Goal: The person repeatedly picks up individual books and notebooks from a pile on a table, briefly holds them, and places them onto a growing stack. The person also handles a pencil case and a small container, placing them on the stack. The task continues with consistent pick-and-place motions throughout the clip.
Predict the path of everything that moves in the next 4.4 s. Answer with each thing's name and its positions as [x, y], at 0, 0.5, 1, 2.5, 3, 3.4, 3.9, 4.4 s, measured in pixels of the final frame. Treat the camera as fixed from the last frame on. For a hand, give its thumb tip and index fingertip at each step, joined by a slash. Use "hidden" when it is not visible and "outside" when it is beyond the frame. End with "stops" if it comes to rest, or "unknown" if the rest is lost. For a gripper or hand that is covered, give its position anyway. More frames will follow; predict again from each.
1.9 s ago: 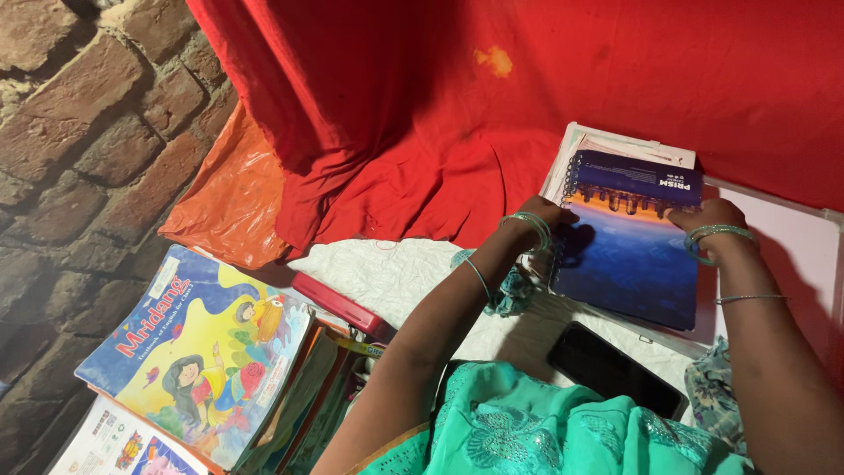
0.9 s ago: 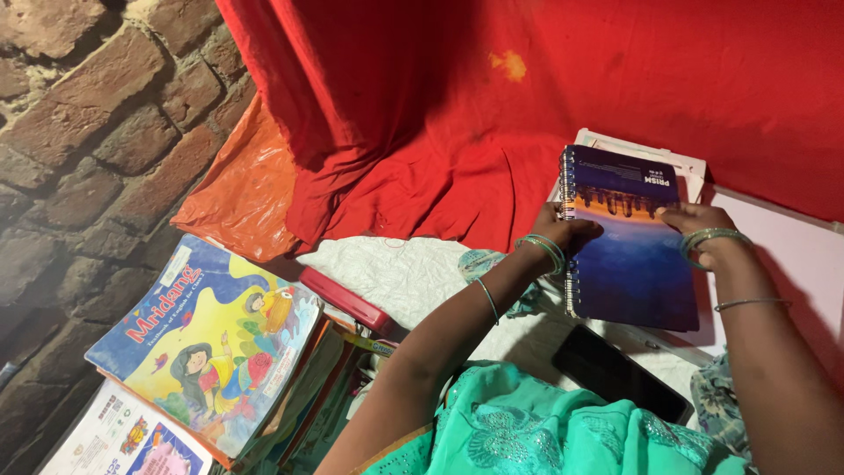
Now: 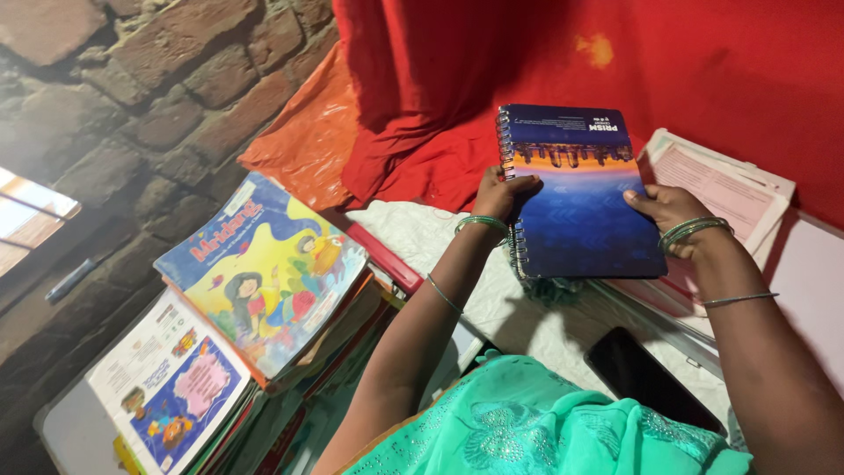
blue Prism spiral notebook: [578, 189] [515, 184] [450, 177] [199, 309] [141, 383] [152, 388] [167, 386] [182, 374]
left hand: [531, 177]/[518, 170] [466, 178]/[465, 176] [389, 182]/[392, 179] [103, 358]/[117, 359] [47, 443]/[63, 441] [70, 442]/[79, 443] [86, 419]/[75, 441] [147, 294]/[104, 299]
right hand: [626, 195]/[618, 202] [558, 179]/[552, 189] [489, 168]/[486, 177] [216, 306]/[234, 280] [162, 369]/[175, 349] [174, 369]/[183, 352] [177, 321]/[180, 308] [235, 263]/[237, 254]

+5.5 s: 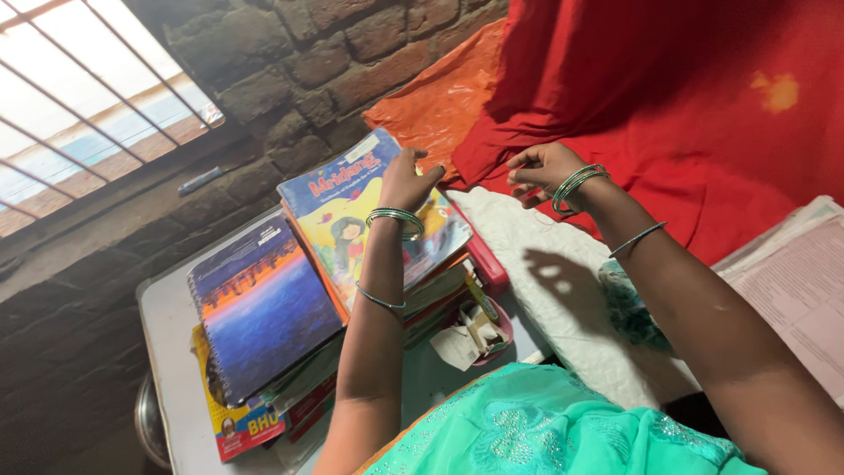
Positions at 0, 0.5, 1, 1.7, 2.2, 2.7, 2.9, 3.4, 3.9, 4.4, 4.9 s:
coverless book with pink pages: [798, 297] [798, 297] [798, 297] [798, 297] outside outside outside outside [785, 228] [681, 192] [579, 172]
left hand: [441, 169]/[422, 155] [526, 170]/[508, 151] [619, 187]/[604, 165] [738, 259]/[730, 234] [757, 318]/[747, 297] [776, 303]/[769, 283] [781, 312]/[773, 297] [789, 269]/[804, 232] [694, 227]/[710, 189] [606, 199]/[606, 164] [519, 179]/[511, 151]
right hand: [511, 174]/[510, 169] [605, 175]/[602, 169] [693, 200]/[690, 192] outside outside outside outside outside [830, 278]/[840, 251] [731, 226]/[739, 199] [635, 193]/[639, 168]

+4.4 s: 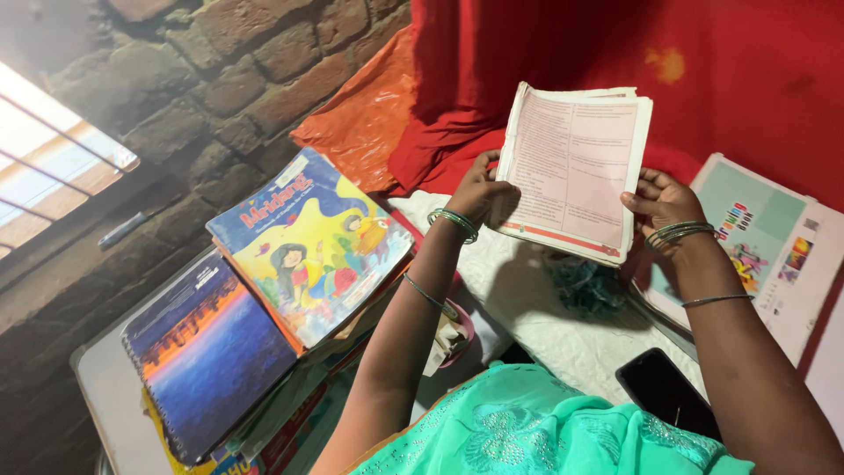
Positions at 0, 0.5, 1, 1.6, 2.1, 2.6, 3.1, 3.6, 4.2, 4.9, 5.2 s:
coverless book with pink pages: [571, 173] [482, 166] [391, 173] [270, 231] [184, 315] [188, 348] [204, 340] stops
left hand: [512, 188]/[508, 155] [428, 180]/[417, 154] [337, 195]/[321, 173] [205, 270]/[184, 251] [109, 374]/[85, 363] [120, 396]/[94, 403] [136, 322]/[111, 325] [212, 241]/[186, 236] [319, 186]/[298, 176] [420, 159]/[403, 145] [463, 152]/[447, 136]
right hand: [623, 197]/[628, 171] [534, 179]/[537, 154] [442, 177]/[438, 150] [307, 231]/[293, 209] [212, 314]/[210, 269] [217, 338]/[219, 316] [264, 262]/[260, 246] [339, 210]/[337, 196] [427, 173]/[425, 159] [525, 162]/[526, 148] [574, 157]/[576, 143]

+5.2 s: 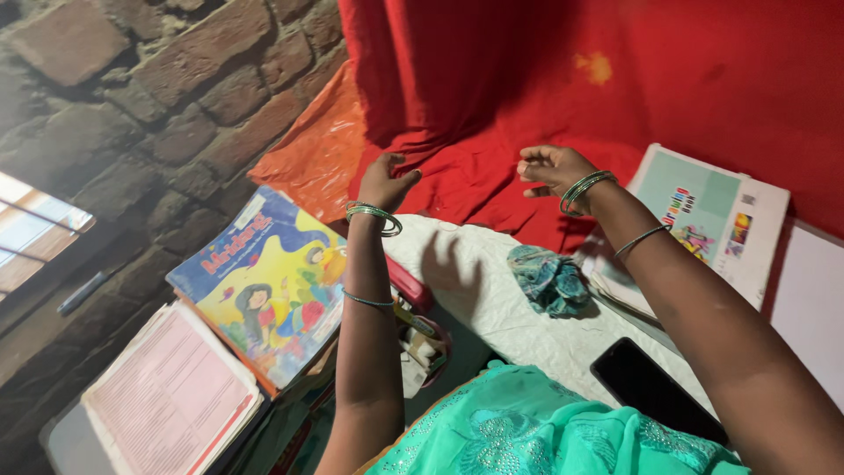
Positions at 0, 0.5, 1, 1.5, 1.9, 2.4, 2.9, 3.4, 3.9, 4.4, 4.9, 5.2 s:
teal and white drawing book: [692, 235] [692, 235] [692, 235] [708, 246] [688, 232] [611, 198] [515, 185] [433, 191] [366, 207] [298, 243] [219, 304] [181, 344]
left hand: [417, 174]/[400, 159] [517, 178]/[502, 156] [619, 248]/[607, 226] [637, 262]/[622, 231] [617, 236]/[614, 223] [548, 211]/[537, 197] [461, 210]/[450, 191] [385, 224]/[372, 208] [317, 249]/[302, 235] [243, 296]/[228, 284] [158, 377]/[142, 367] [110, 429]/[96, 419]
right hand: [523, 168]/[525, 154] [626, 170]/[624, 162] [753, 211]/[760, 205] [764, 254]/[778, 260] [748, 222]/[752, 213] [667, 180]/[668, 169] [568, 173]/[571, 156] [482, 175]/[487, 152] [410, 192]/[412, 164] [329, 228]/[324, 200] [246, 289]/[244, 273] [204, 335]/[206, 300]

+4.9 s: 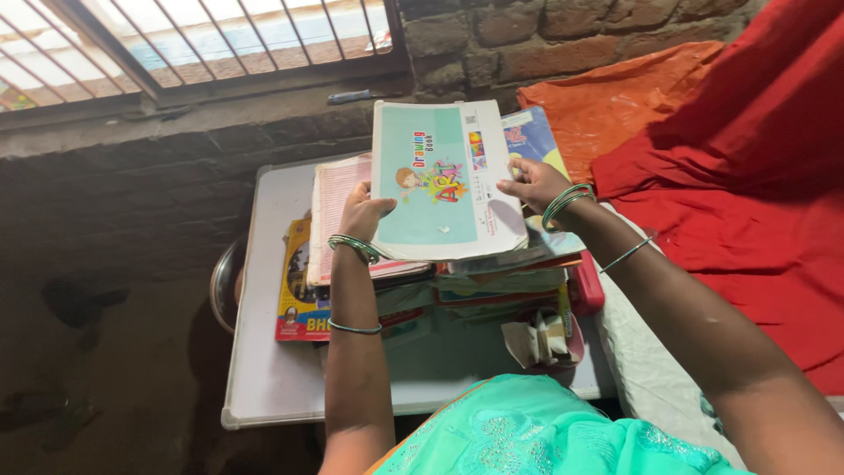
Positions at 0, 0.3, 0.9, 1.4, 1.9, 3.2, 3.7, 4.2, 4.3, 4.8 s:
teal and white drawing book: [442, 179] [397, 188] [368, 207] [371, 214] stops
left hand: [393, 200]/[386, 185] [347, 210]/[341, 197] [315, 232]/[306, 226] [327, 217]/[301, 208] [386, 181]/[365, 165] [616, 160]/[602, 138] [729, 189]/[722, 163] outside outside outside
right hand: [500, 185]/[498, 172] [449, 196]/[459, 171] [418, 228]/[424, 196] [423, 252]/[420, 232] [482, 199]/[484, 176] [753, 206]/[759, 188] outside outside outside outside

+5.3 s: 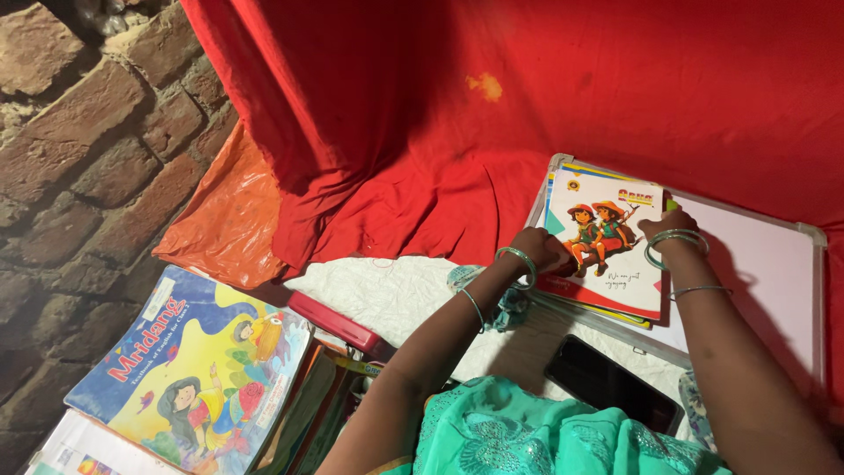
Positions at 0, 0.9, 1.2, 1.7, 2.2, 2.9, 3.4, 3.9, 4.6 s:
white and red notebook with two cartoon children: [603, 243] [567, 241] [531, 230] [459, 219] [377, 229] [238, 291] [139, 377] outside outside
left hand: [556, 257]/[548, 243] [521, 231]/[511, 215] [486, 226]/[476, 209] [417, 220]/[410, 202] [344, 237]/[334, 217] [223, 303]/[208, 284] [122, 402]/[102, 387] outside outside
right hand: [637, 225]/[665, 215] [598, 214]/[609, 212] [570, 196]/[575, 195] [504, 177]/[504, 175] [428, 182]/[429, 177] [303, 236]/[301, 226] [213, 322]/[211, 310] [101, 461]/[89, 446] outside

